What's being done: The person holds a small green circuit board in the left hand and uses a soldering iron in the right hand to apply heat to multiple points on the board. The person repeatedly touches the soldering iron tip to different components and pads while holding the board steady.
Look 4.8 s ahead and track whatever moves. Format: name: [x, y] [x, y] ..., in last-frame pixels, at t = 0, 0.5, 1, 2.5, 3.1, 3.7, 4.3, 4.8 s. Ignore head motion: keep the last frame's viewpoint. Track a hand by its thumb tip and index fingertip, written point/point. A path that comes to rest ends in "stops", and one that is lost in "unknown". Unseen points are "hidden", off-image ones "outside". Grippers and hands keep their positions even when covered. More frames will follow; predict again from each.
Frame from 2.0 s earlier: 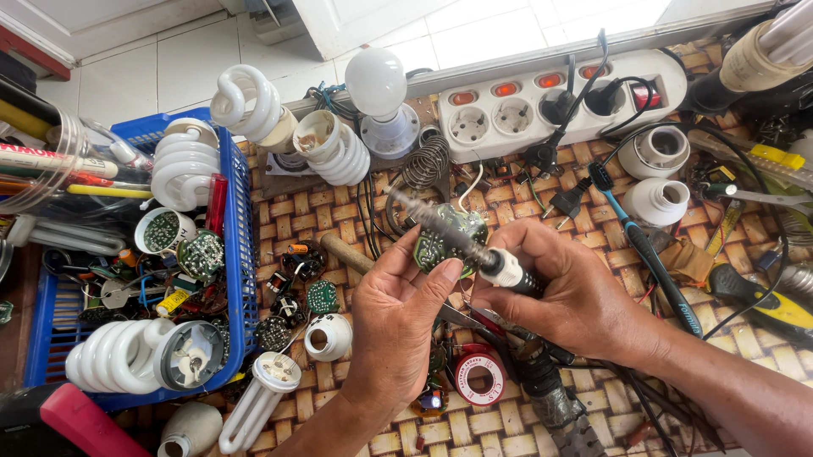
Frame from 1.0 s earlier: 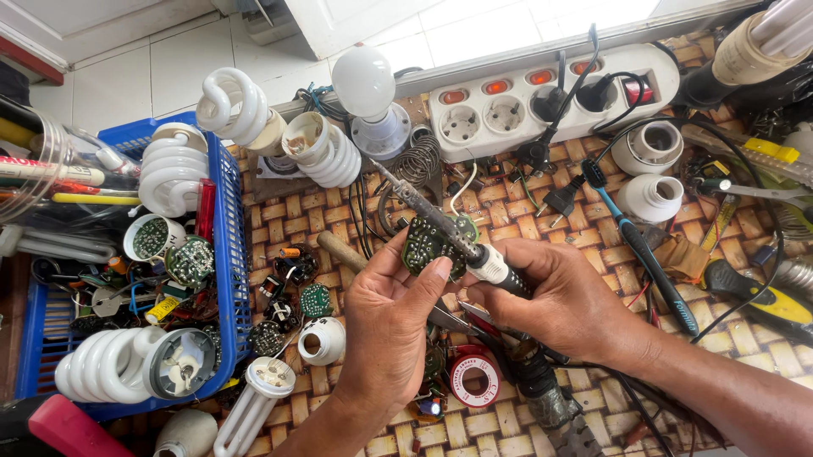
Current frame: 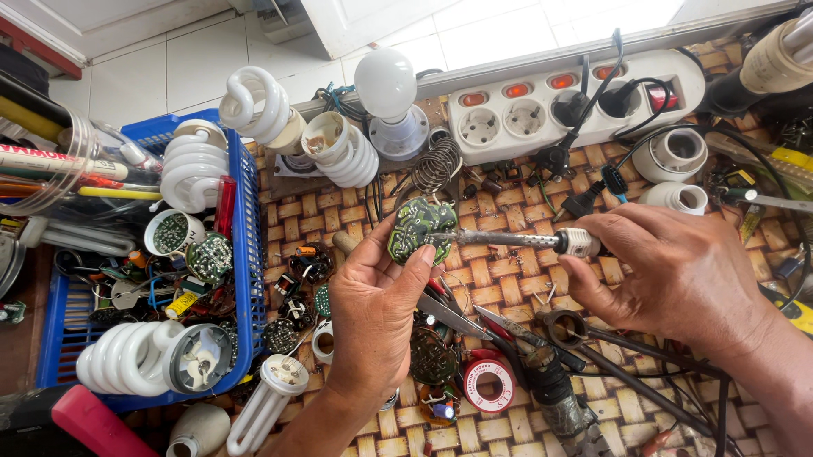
small round green circuit board: [422, 231] [422, 232] [421, 232] [409, 233] [408, 235] [408, 235] [437, 245] [466, 243]
soldering iron with white collar: [568, 242] [565, 243] [561, 244] [550, 242] [557, 237] [549, 241] [554, 243] [529, 253]
left hand: [430, 252]/[411, 212] [431, 253]/[414, 214] [427, 254]/[409, 213] [412, 256]/[402, 222] [415, 256]/[396, 220] [414, 258]/[395, 221] [449, 267]/[432, 224] [480, 263]/[463, 225]
right hand: [571, 255]/[579, 226] [565, 257]/[575, 228] [560, 256]/[570, 231] [541, 259]/[556, 217] [554, 253]/[559, 217] [546, 255]/[550, 221] [518, 287]/[522, 252] [504, 276]/[522, 290]

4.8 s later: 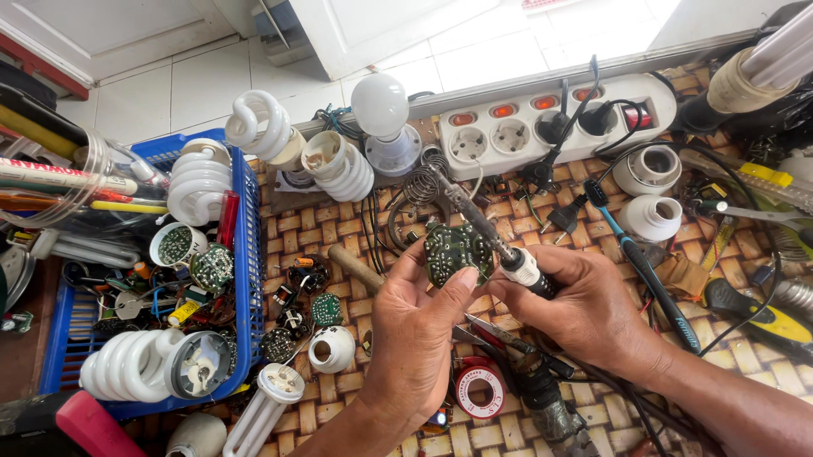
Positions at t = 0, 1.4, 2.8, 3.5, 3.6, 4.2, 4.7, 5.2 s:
small round green circuit board: [456, 254] [452, 264] [406, 252] [403, 250] [403, 249] [406, 248] [405, 245] [403, 240]
soldering iron with white collar: [516, 263] [505, 267] [535, 258] [531, 262] [532, 262] [541, 257] stops
left hand: [469, 272]/[453, 237] [462, 275]/[442, 244] [416, 263]/[391, 235] [413, 262]/[390, 234] [413, 261]/[389, 232] [412, 263]/[388, 228] [409, 257]/[390, 222] [411, 256]/[386, 220]
right hand: [493, 285]/[511, 299] [481, 294]/[502, 296] [531, 272]/[541, 241] [526, 281]/[539, 246] [524, 282]/[537, 245] [534, 272]/[544, 236] [534, 268]/[545, 237] [529, 265]/[545, 236]

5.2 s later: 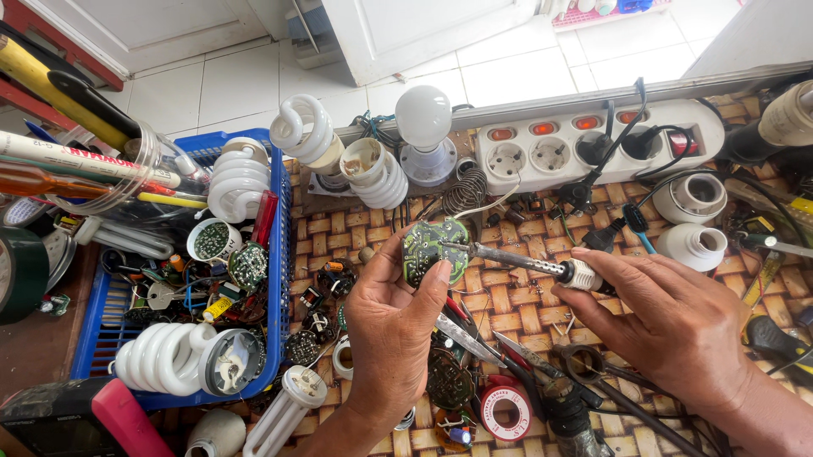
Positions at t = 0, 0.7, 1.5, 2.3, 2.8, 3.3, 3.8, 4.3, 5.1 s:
small round green circuit board: [436, 250] [440, 251] [446, 256] [448, 254] [453, 249] [453, 249] [452, 247] [451, 245] [447, 240]
soldering iron with white collar: [573, 273] [579, 268] [573, 275] [581, 274] [575, 279] [578, 281] [576, 279] [574, 278] [596, 271]
left hand: [444, 267]/[420, 229] [449, 269]/[427, 232] [457, 274]/[441, 234] [461, 277]/[442, 229] [461, 276]/[440, 231] [460, 276]/[441, 231] [457, 273]/[441, 227] [454, 271]/[438, 227] [417, 259]/[424, 223]
right hand: [561, 285]/[581, 256] [566, 280]/[589, 254] [563, 288]/[581, 259] [571, 291]/[588, 260] [567, 292]/[581, 265] [568, 298]/[585, 264] [570, 298]/[586, 262] [570, 292]/[582, 264] [586, 287]/[599, 258]

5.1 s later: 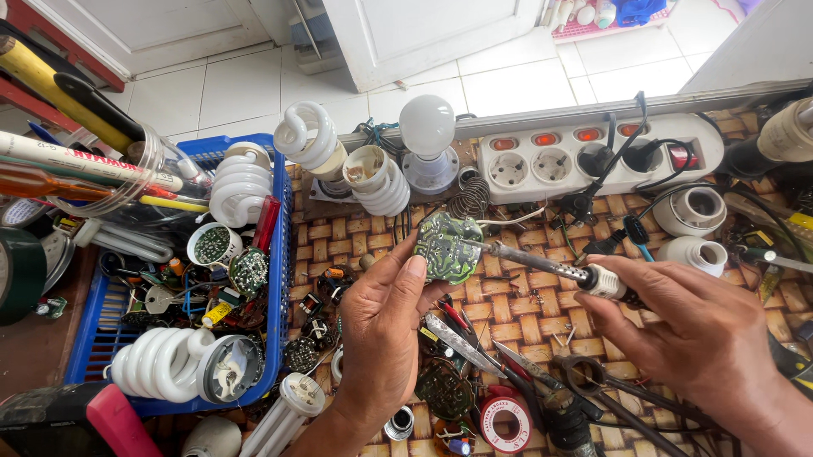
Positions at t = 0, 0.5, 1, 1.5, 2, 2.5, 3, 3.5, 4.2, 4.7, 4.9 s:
small round green circuit board: [448, 246] [447, 249] [447, 249] [411, 241] [363, 271] [389, 274] [409, 273] [395, 274] [446, 310] [446, 342] [447, 342]
soldering iron with white collar: [596, 279] [583, 287] [580, 286] [609, 288] [575, 270] [565, 269] [584, 263] [573, 267] [576, 268] stops
left hand: [418, 265]/[425, 229] [416, 262]/[428, 229] [420, 263]/[427, 230] [377, 253]/[400, 227] [340, 285]/[348, 268] [363, 279]/[376, 254] [377, 273]/[385, 255] [383, 270]/[394, 247] [459, 317]/[438, 304] [448, 351]/[435, 329] [448, 345]/[431, 328]
right hand: [586, 296]/[598, 267] [573, 301]/[589, 272] [575, 305]/[589, 273] [601, 302]/[600, 276] [566, 289]/[583, 260] [561, 282]/[572, 257] [576, 277]/[585, 264] [569, 277]/[579, 265] [572, 279]/[581, 265] [575, 287]/[583, 261] [574, 291]/[580, 263]

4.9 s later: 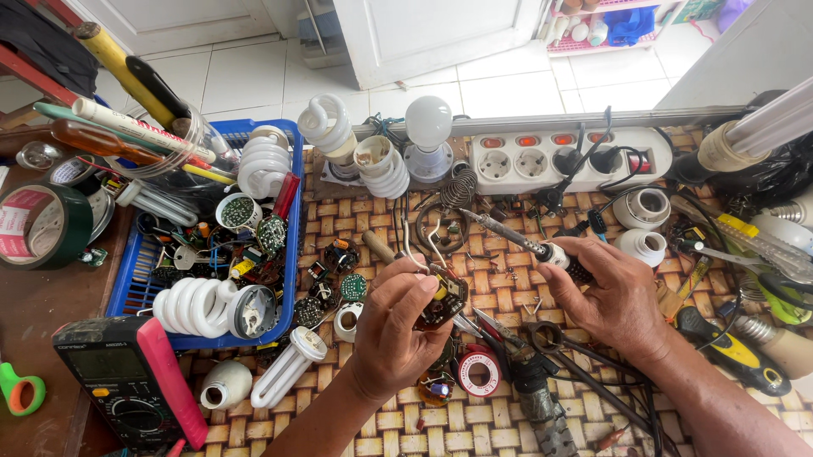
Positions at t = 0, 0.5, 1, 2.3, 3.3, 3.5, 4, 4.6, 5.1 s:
small round green circuit board: [442, 297] [457, 293] [460, 287] [428, 264] [432, 248] [434, 252] [423, 253] [426, 257] [429, 261]
soldering iron with white collar: [549, 254] [549, 256] [546, 255] [542, 269] [548, 263] [545, 263] [538, 271] [540, 271] [549, 272]
left hand: [442, 302]/[431, 283] [461, 308]/[443, 290] [452, 309]/[449, 286] [426, 271]/[418, 238] [428, 246]/[429, 227] [429, 251]/[426, 234] [425, 259]/[425, 233] [429, 264]/[426, 235] [431, 269]/[431, 241]
right hand: [546, 269]/[553, 247] [545, 268]/[553, 245] [543, 269]/[551, 245] [537, 283]/[544, 257] [541, 277]/[551, 251] [538, 279]/[548, 251] [531, 283]/[539, 258] [533, 281]/[539, 258] [541, 283]/[546, 259]

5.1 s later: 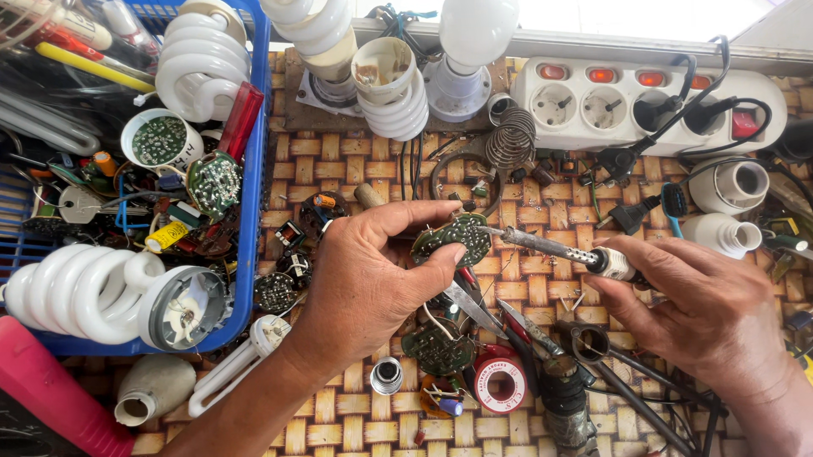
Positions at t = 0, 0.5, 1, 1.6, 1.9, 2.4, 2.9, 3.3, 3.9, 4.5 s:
small round green circuit board: [453, 239] [452, 241] [451, 241] [452, 244] [453, 242] [459, 232] [464, 236] stops
soldering iron with white collar: [607, 263] [605, 264] [604, 263] [605, 264] [606, 264] [605, 266] [594, 265] [591, 264] stops
left hand: [457, 251]/[458, 209] [453, 254]/[458, 211] [459, 255]/[457, 211] [447, 248]/[457, 214] [445, 247]/[457, 215] [452, 239]/[452, 200] [455, 248]/[452, 203] [449, 236]/[452, 210] [452, 247]/[451, 205] [455, 253]/[447, 202]
right hand: [593, 275]/[606, 244] [592, 277]/[608, 244] [591, 276]/[609, 244] [593, 275]/[607, 240] [593, 277]/[611, 244] [589, 278]/[606, 246] [584, 278]/[603, 244] [584, 278]/[606, 250] [582, 282]/[605, 251] [578, 284]/[602, 252]

